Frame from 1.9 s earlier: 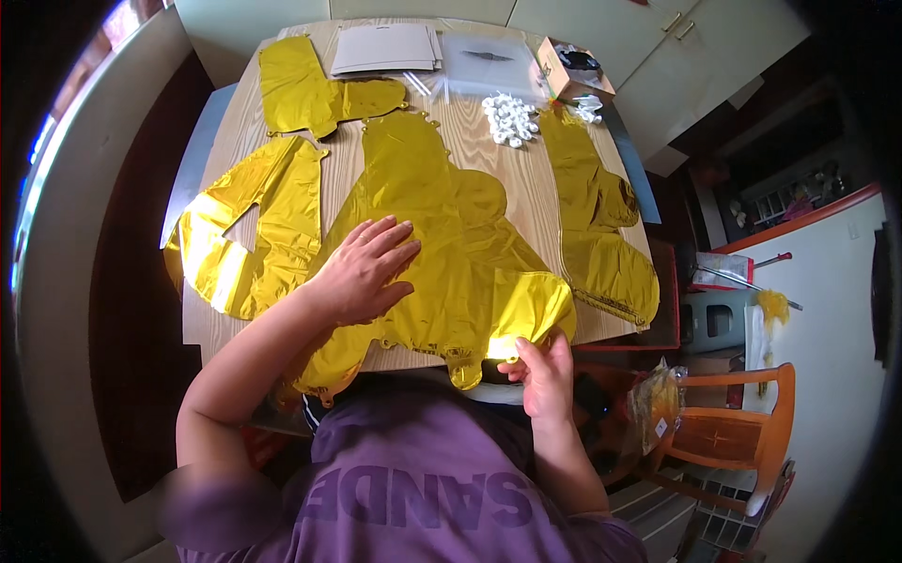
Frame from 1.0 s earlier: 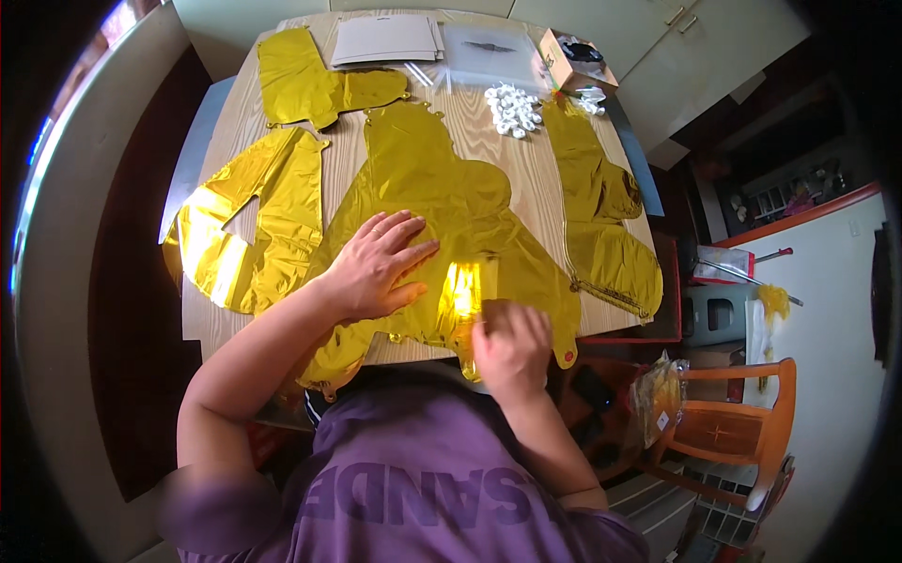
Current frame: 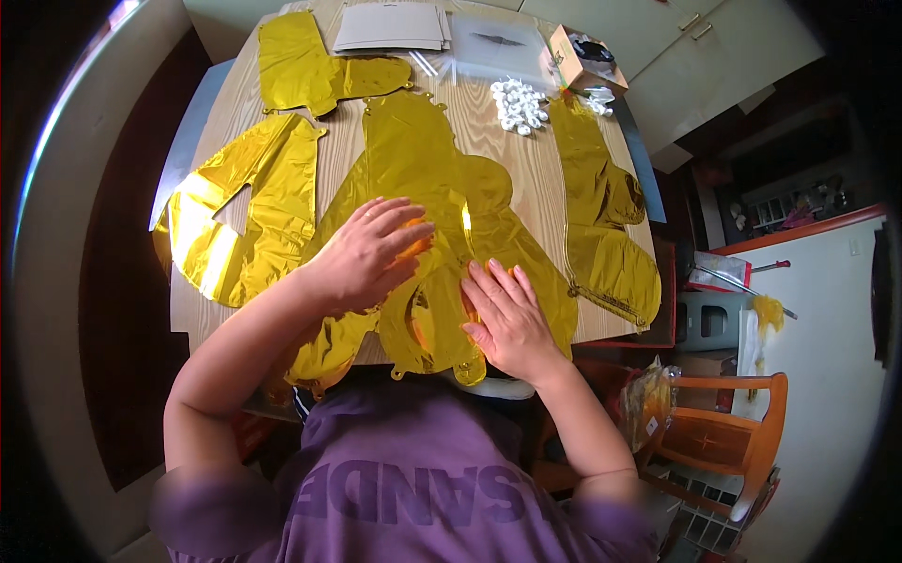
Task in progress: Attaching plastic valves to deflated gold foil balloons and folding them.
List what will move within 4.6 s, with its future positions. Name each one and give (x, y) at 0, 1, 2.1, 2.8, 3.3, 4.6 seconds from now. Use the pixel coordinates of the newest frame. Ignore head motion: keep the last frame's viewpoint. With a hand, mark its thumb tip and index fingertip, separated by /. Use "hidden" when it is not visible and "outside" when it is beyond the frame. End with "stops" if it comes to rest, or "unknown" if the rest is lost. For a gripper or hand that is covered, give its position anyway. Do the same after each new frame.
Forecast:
large gold foil balloon: (431, 234) (428, 222) (422, 223) (428, 219) (417, 228) (409, 241)
left hand: (408, 263)/(432, 225) (409, 241)/(413, 192) (422, 223)/(431, 171) (424, 239)/(437, 190) (408, 231)/(428, 192) (446, 197)/(458, 170)
right hand: (468, 326)/(470, 281) (495, 184)/(512, 171) (452, 215)/(447, 178) (568, 340)/(566, 358) (408, 382)/(400, 365) (457, 247)/(460, 200)

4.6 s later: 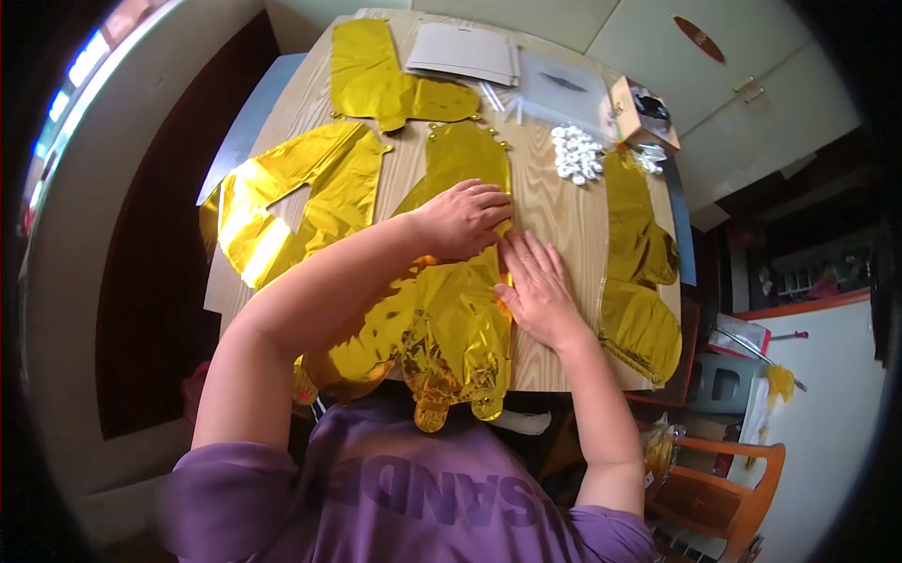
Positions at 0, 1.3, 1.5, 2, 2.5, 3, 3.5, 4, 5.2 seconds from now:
large gold foil balloon: (454, 270) (457, 287) (469, 285) (462, 282) (475, 275) (482, 275) (488, 275) (498, 275) (505, 276)
left hand: (495, 235)/(511, 210) (352, 397)/(356, 383) (439, 419)/(452, 401) (366, 284)/(377, 261) (432, 327)/(459, 284) (439, 324)/(449, 273) (437, 308)/(447, 252) (446, 311)/(457, 263) (480, 351)/(489, 287)
right hand: (498, 285)/(507, 240) (498, 378)/(509, 341) (509, 362)/(511, 338) (512, 353)/(515, 333) (503, 334)/(505, 311) (493, 337)/(495, 314) (439, 397)/(444, 360) (454, 387)/(469, 348) (522, 352)/(525, 320)

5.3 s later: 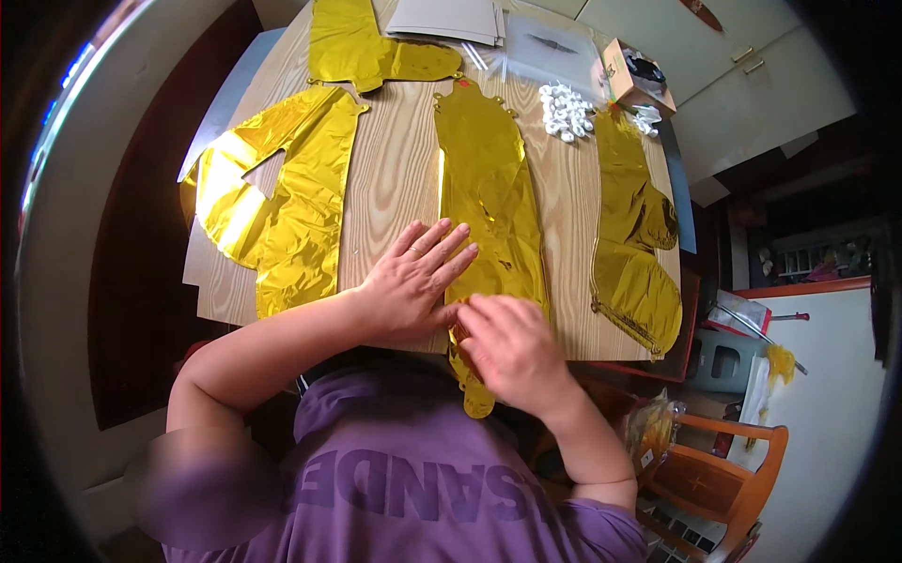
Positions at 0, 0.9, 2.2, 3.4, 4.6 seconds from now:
left hand: (461, 307)/(471, 244) (453, 307)/(462, 238) (450, 304)/(462, 239) (470, 278)/(472, 213) (451, 278)/(452, 207)
right hand: (471, 341)/(472, 307) (496, 349)/(508, 339) (549, 361)/(562, 359) (439, 362)/(443, 321) (517, 290)/(524, 242)

